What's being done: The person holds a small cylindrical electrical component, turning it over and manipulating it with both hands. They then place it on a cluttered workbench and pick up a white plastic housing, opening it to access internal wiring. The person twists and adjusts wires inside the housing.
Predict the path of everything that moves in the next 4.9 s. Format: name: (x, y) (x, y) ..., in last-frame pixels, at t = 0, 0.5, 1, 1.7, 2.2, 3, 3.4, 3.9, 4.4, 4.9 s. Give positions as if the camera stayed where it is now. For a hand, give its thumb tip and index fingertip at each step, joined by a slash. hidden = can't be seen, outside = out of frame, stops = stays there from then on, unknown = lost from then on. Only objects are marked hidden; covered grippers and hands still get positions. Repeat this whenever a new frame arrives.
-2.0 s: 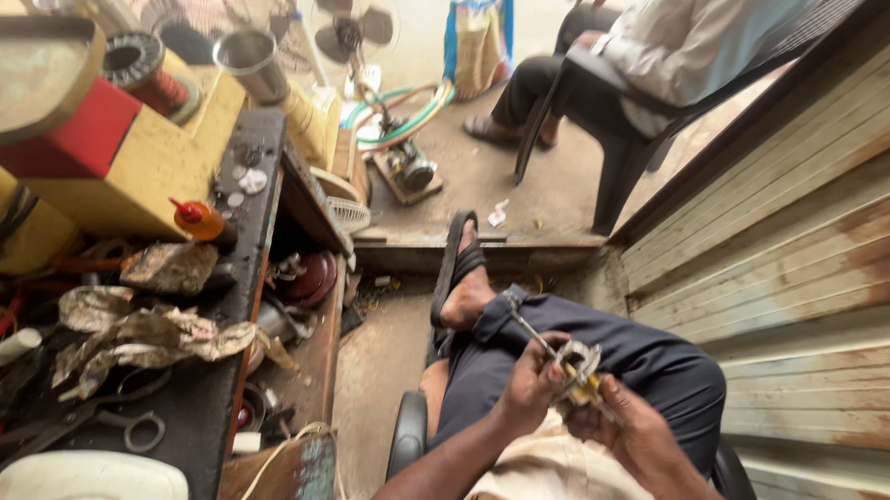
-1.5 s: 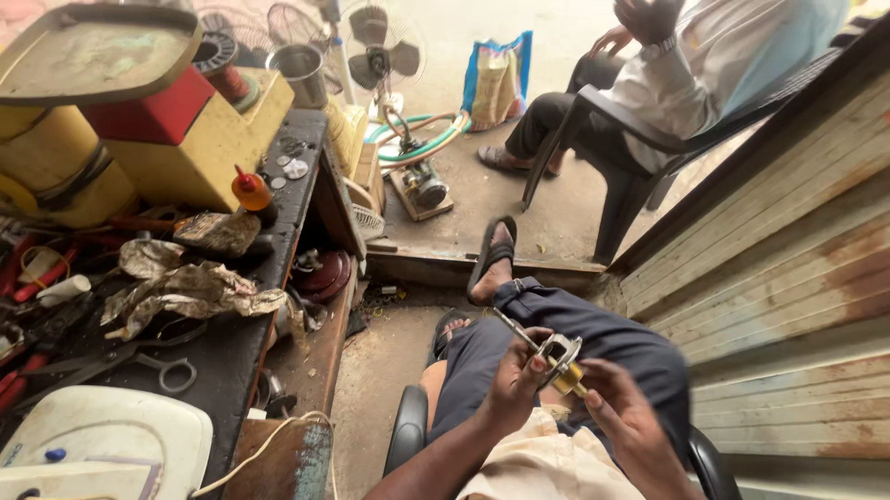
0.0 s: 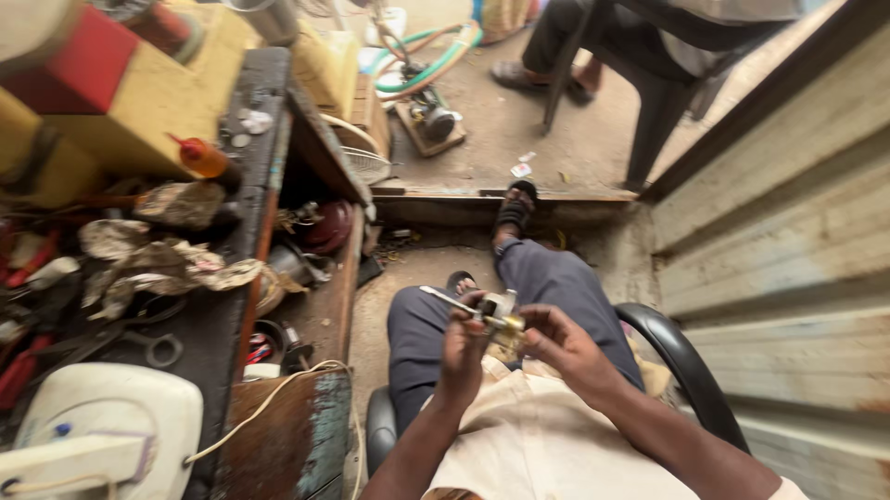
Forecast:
metal motor rotor with shaft and end bracket: (495, 319) (490, 304) (525, 314) (543, 293) (565, 259) (570, 257) (565, 264) (582, 278) (585, 275) (582, 261)
left hand: (474, 324)/(484, 296) (463, 311)/(484, 286) (510, 325)/(515, 285) (529, 290)/(535, 269) (559, 241)/(562, 231) (545, 255)/(542, 238) (560, 260)/(567, 245) (575, 264)/(595, 252) (580, 262)/(596, 260) (561, 259)/(574, 249)
right hand: (530, 332)/(518, 316) (513, 374)/(512, 351) (556, 319)/(531, 316) (553, 311)/(547, 289) (565, 284)/(571, 259) (575, 276)/(576, 260) (570, 287)/(569, 270) (586, 298)/(579, 285) (589, 297)/(584, 283) (576, 284)/(571, 268)

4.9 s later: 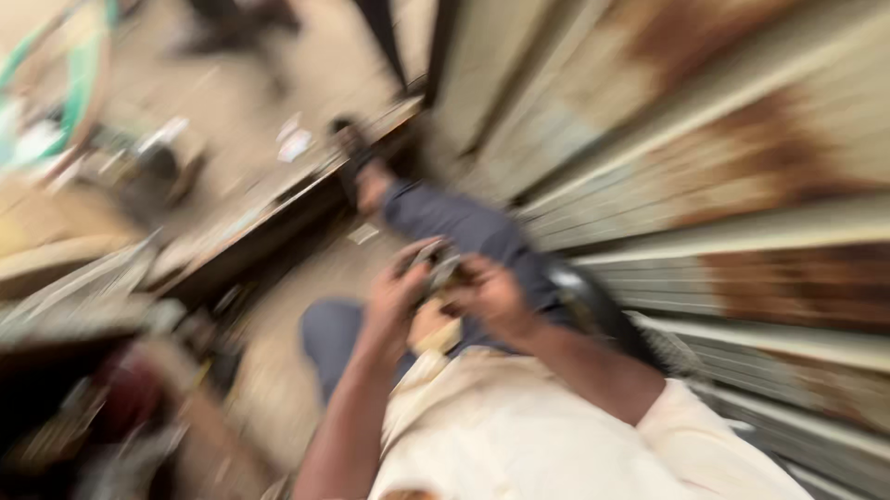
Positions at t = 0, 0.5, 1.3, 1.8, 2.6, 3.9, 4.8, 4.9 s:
metal motor rotor with shaft and end bracket: (444, 271) (449, 288) (435, 296) (444, 296) (459, 297) (432, 291) (454, 259) (439, 273)
left hand: (421, 284)/(431, 260) (417, 267)/(456, 244) (418, 347)/(411, 298) (494, 438)/(501, 329) (479, 458)/(533, 352) (384, 314)/(387, 267) (335, 371)/(357, 311) (363, 348)/(366, 301)
right hand: (448, 299)/(438, 281) (471, 296)/(457, 291) (458, 302)/(448, 289) (499, 317)/(485, 287) (481, 311)/(467, 290) (452, 300)/(439, 286) (471, 268)/(460, 260) (459, 278)/(446, 268)

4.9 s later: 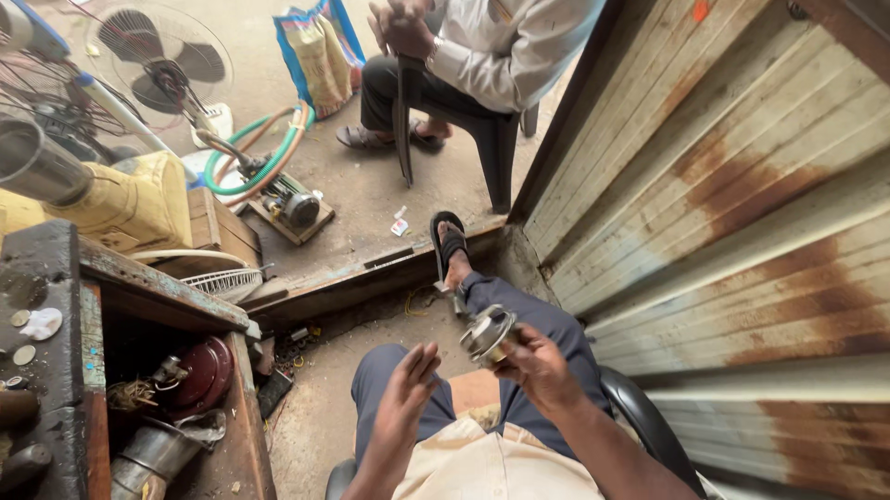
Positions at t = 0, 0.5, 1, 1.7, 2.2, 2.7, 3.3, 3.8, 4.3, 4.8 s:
metal motor rotor with shaft and end bracket: (489, 336) (445, 362) (428, 372) (463, 381) (459, 380) (465, 377) (464, 380) (465, 377) (461, 378) (470, 385)
left hand: (412, 392)/(418, 352) (429, 374)/(433, 344) (396, 368)/(408, 354) (434, 389)/(456, 356) (433, 385)/(455, 356) (440, 386)/(458, 355) (444, 383)/(460, 354) (436, 391)/(456, 359) (436, 388)/(458, 358) (446, 394)/(463, 356)
right hand: (508, 343)/(496, 333) (462, 383)/(452, 359) (454, 392)/(443, 367) (492, 396)/(481, 376) (470, 427)/(473, 398) (487, 395)/(478, 375) (476, 400)/(477, 375) (485, 407)/(493, 369) (470, 440)/(476, 411) (492, 386)/(468, 399)

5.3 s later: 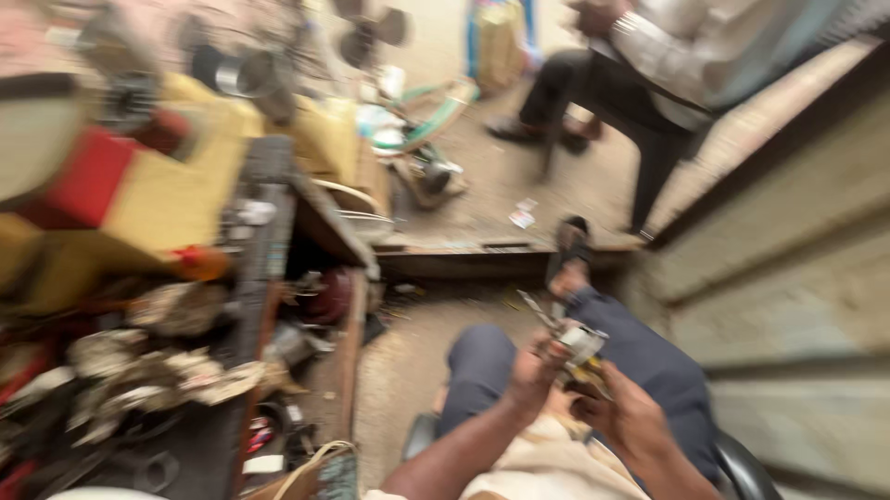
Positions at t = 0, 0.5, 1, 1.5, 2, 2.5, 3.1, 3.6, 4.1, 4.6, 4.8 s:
metal motor rotor with shaft and end bracket: (580, 350) (591, 360) (587, 363) (587, 364) (587, 357) (591, 356) (589, 352) (592, 358) (588, 358) (594, 360) (595, 363)
left hand: (556, 346)/(571, 328) (565, 358)/(586, 337) (562, 359)/(585, 341) (563, 360)/(582, 341) (562, 356)/(584, 337) (559, 352)/(581, 337) (560, 349)/(581, 334) (566, 353)/(587, 335) (560, 354)/(582, 336) (570, 361)/(591, 343) (570, 361)/(592, 344)
right hand: (601, 366)/(581, 358) (616, 379)/(597, 368) (597, 400)/(618, 370) (611, 384)/(596, 370) (604, 379)/(595, 364) (599, 405)/(624, 374) (586, 419)/(605, 390) (614, 375)/(594, 366) (599, 393)/(620, 359) (588, 421)/(614, 389) (604, 396)/(620, 363)

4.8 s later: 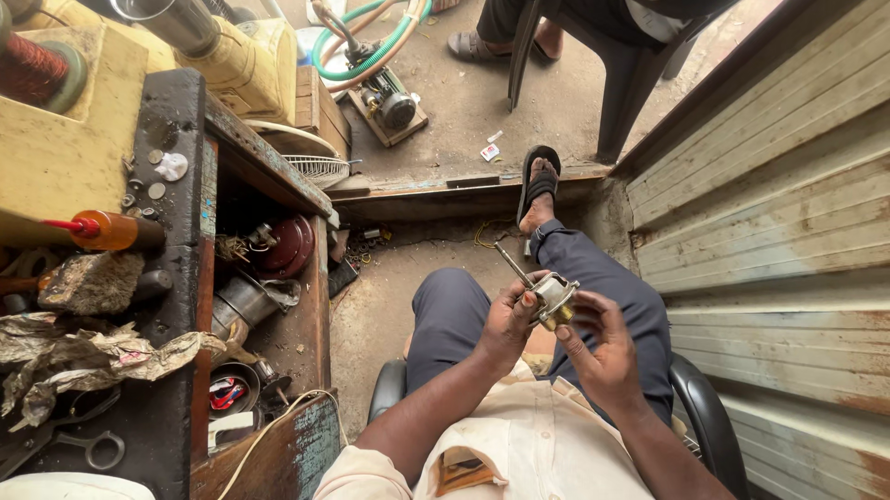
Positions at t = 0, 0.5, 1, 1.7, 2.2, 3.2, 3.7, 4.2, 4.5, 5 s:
metal motor rotor with shaft and end bracket: (552, 299) (557, 288) (563, 296) (561, 293) (571, 296) (570, 294) (564, 294) (552, 281) (549, 271) (543, 263)
left hand: (527, 299)/(550, 278) (528, 289)/(554, 265) (539, 292)/(556, 266) (532, 289)/(556, 259) (543, 303)/(565, 264) (549, 303)/(569, 269) (555, 314)/(562, 263) (558, 303)/(556, 249) (549, 292)/(548, 244) (545, 287)/(540, 239)
right hand: (561, 331)/(577, 297) (545, 335)/(563, 324) (591, 304)/(574, 291) (577, 342)/(601, 319) (602, 315)/(569, 307) (575, 323)/(581, 292) (563, 321)/(577, 288) (563, 304)/(565, 279) (553, 297)/(563, 274) (573, 281)/(554, 270)

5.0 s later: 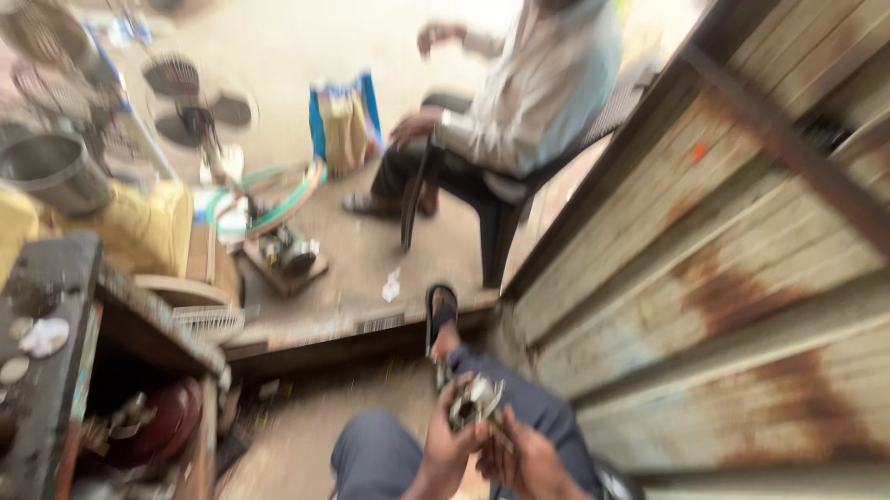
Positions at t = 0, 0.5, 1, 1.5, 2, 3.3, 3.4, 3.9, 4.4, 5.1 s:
metal motor rotor with shaft and end bracket: (477, 404) (498, 427) (496, 418) (495, 427) (487, 423) (417, 492) (417, 489) outside (471, 494) outside
left hand: (481, 429)/(471, 380) (503, 450)/(492, 404) (501, 448)/(492, 398) (497, 453)/(485, 401) (491, 451)/(482, 398) outside/(399, 456) outside/(405, 460) outside/(413, 460) outside/(444, 455) outside/(445, 464)
right hand: (506, 417)/(489, 409) (520, 483)/(533, 445) (518, 468)/(525, 439) (527, 436)/(499, 441) (512, 454)/(508, 422) outside/(455, 489) outside/(452, 479) outside (507, 477)/(470, 478) outside/(495, 496)

